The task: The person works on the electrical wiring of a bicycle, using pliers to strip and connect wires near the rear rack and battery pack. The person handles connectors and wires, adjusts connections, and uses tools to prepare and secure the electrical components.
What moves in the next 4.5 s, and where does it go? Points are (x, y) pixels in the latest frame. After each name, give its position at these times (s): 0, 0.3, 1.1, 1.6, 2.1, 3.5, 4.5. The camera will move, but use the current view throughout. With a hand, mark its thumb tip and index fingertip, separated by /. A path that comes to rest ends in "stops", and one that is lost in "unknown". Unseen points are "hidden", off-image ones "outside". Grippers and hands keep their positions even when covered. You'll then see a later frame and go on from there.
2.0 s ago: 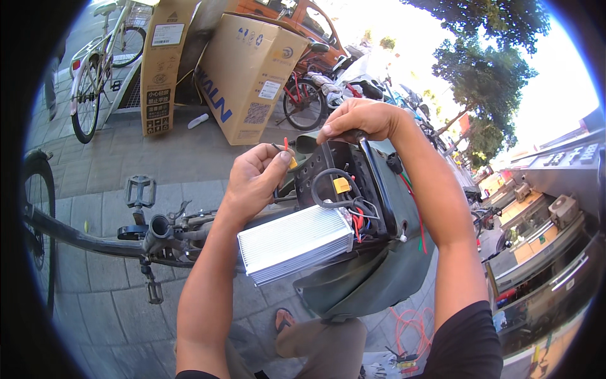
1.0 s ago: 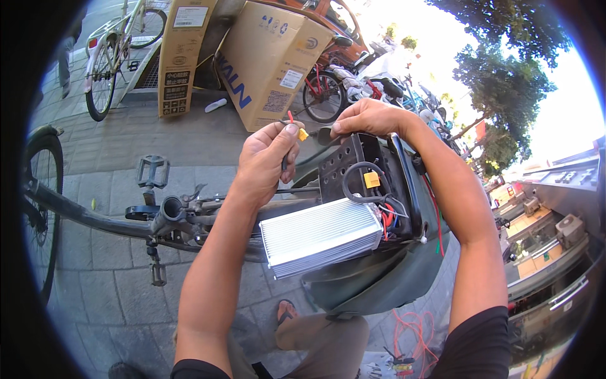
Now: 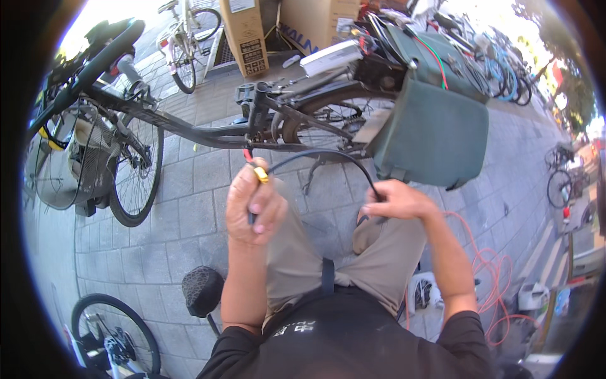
yellow connector with short red and black wires: (260, 173) (295, 188) (320, 207) (322, 218) (341, 246) hidden hidden
length of black cable: (336, 153) (348, 233) (350, 209) (341, 230) (353, 226) (358, 236) (340, 249)
left hand: (242, 170)/(259, 163) (279, 182)/(290, 183) (317, 202)/(316, 200) (320, 210)/(319, 207) (345, 234)/(338, 233) (350, 238)/(348, 242) (333, 211)/(332, 215)
right hand: (368, 208)/(371, 207) (334, 192)/(327, 192) (356, 210)/(342, 220) (342, 232)/(340, 227) (365, 238)/(359, 235) (365, 255)/(366, 252) (411, 234)/(402, 238)

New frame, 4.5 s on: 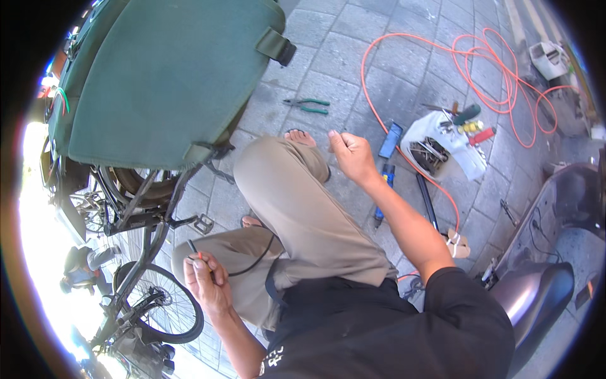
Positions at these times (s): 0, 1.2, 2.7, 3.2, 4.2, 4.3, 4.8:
yellow connector with short red and black wires: hidden (208, 246) (215, 293) (211, 293) (213, 284) (214, 285) (214, 310)
length of black cable: (244, 270) (230, 251) (242, 317) (235, 311) (218, 299) (221, 300) (234, 322)
green-handled pliers: (307, 104) (343, 148) (216, 276) (221, 283) (222, 290) (223, 289) (212, 293)
left hand: (197, 260)/(204, 258) (204, 251)/(209, 244) (207, 296)/(213, 288) (202, 295)/(205, 286) (213, 289)/(209, 285) (212, 289)/(211, 284) (204, 311)/(208, 303)
right hand: (329, 138)/(328, 148) (347, 162)/(346, 164) (243, 263)/(221, 269) (247, 278)/(236, 274) (256, 289)/(246, 282) (255, 285)/(242, 280) (242, 273)/(217, 281)

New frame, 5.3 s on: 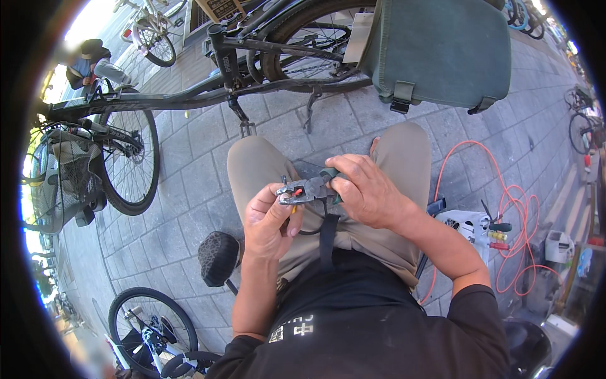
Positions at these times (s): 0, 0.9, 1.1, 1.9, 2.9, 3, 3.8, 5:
yellow connector with short red and black wires: (294, 206) (293, 191) (297, 194) (312, 205) hidden hidden (301, 210) (271, 176)
length of black cable: (309, 232) (285, 199) (285, 188) hidden hidden hidden (324, 208) (284, 192)
green-handled pliers: (320, 188) (321, 207) (330, 212) (328, 212) hidden hidden (342, 200) (301, 183)
left hand: (281, 199)/(289, 193) (296, 190)/(291, 184) (297, 192)/(295, 183) (301, 202)/(307, 201) (316, 210)/(329, 216) (317, 210)/(331, 217) (289, 200)/(301, 203) (252, 168)/(266, 162)
right hand: (342, 191)/(339, 183) (317, 235)/(328, 226) (325, 243)/(338, 241) (321, 227)/(322, 203) (318, 225)/(315, 197) (318, 223)/(316, 196) (339, 208)/(337, 187) (303, 205)/(296, 185)

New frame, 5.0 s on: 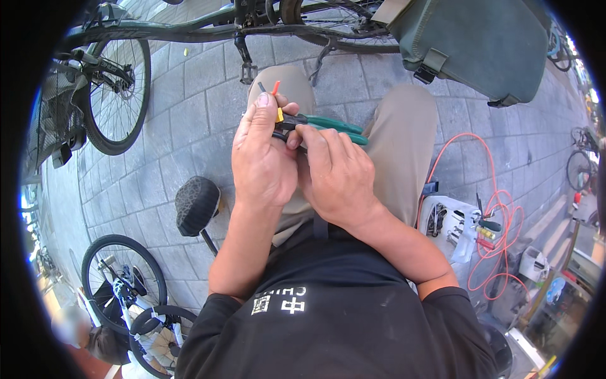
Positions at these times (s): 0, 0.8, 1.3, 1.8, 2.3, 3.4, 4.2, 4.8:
yellow connector with short red and black wires: (278, 112) (180, 126) (204, 148) (252, 131) (326, 130) (342, 106) (337, 126) (342, 131)
length of black cable: (284, 137) (357, 127) (348, 122) (348, 110) stops
green-handled pliers: (312, 126) (223, 142) (222, 182) (277, 203) (302, 179) (308, 152) (309, 154) (312, 157)
left hand: (259, 99)/(275, 95) (165, 121)/(180, 117) (193, 147)/(205, 146) (253, 144)/(266, 141) (309, 173)/(308, 144) (321, 173)/(332, 139) (321, 177)/(331, 148) (319, 178)/(324, 154)
right hand: (307, 154)/(305, 127) (338, 116)/(334, 114) (325, 108)/(334, 90) (262, 157)/(246, 121) (329, 124)/(324, 126) (348, 115)/(347, 109) (324, 131)/(330, 124) (325, 132)/(332, 125)

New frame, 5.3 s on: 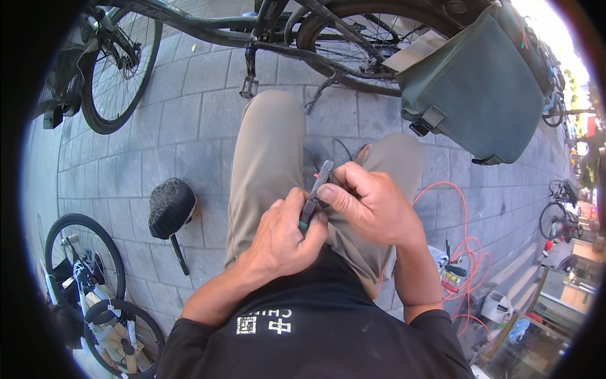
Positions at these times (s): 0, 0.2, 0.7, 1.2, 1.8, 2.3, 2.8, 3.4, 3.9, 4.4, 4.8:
yellow connector with short red and black wires: (331, 180) hidden hidden hidden (314, 194) (300, 190) (270, 205) (265, 199) (285, 187) (285, 194) (286, 197)
green-handled pliers: (312, 204) (299, 209) (280, 245) (278, 240) (244, 221) (248, 223) (243, 225) (248, 222) (254, 214) (257, 201) (262, 200)
left hand: (319, 218)/(309, 211) (308, 209)/(310, 195) (281, 165)/(290, 182) (275, 169)/(281, 183) (208, 164)/(229, 180) (227, 179)/(238, 180) (243, 216)/(242, 187) (255, 228)/(260, 200) (260, 227)/(267, 211) (257, 221)/(249, 187) (256, 226)/(253, 190)
right hand: (325, 194)/(336, 190) (313, 194)/(321, 196) (286, 203)/(301, 208) (283, 202)/(300, 211) (316, 198)/(311, 202) (304, 196)/(292, 188) (282, 209)/(279, 213) (272, 196)/(280, 210) (268, 199)/(273, 206) (273, 201)/(273, 213) (274, 203)/(277, 212)

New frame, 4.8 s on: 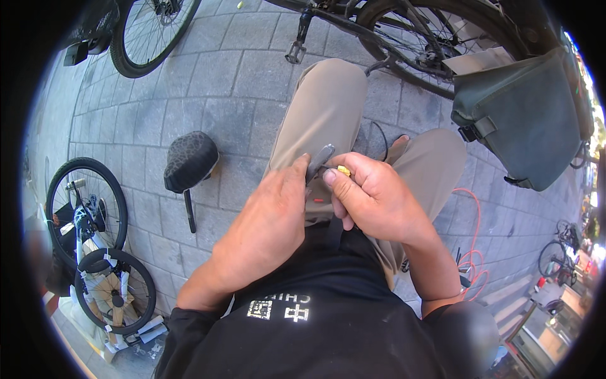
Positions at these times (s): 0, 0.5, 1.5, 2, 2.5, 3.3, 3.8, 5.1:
yellow connector with short red and black wires: (343, 171) (350, 180) (342, 176) (348, 157) (344, 161) (331, 173) (401, 172) (350, 165)
green-handled pliers: (313, 169) (326, 172) (314, 176) (317, 165) (316, 167) (302, 218) (256, 199) (285, 205)
left hand: (301, 195)/(306, 156) (303, 201)/(314, 158) (313, 192)/(326, 163) (319, 180)/(327, 150) (314, 185)/(312, 134) (313, 148)/(320, 154) (229, 138)/(245, 160) (313, 156)/(312, 157)
right hand: (330, 174)/(327, 185) (335, 183)/(331, 184) (332, 182)/(345, 174) (333, 169)/(337, 163) (329, 169)/(336, 161) (321, 181)/(335, 176) (378, 186)/(381, 192) (337, 170)/(330, 168)

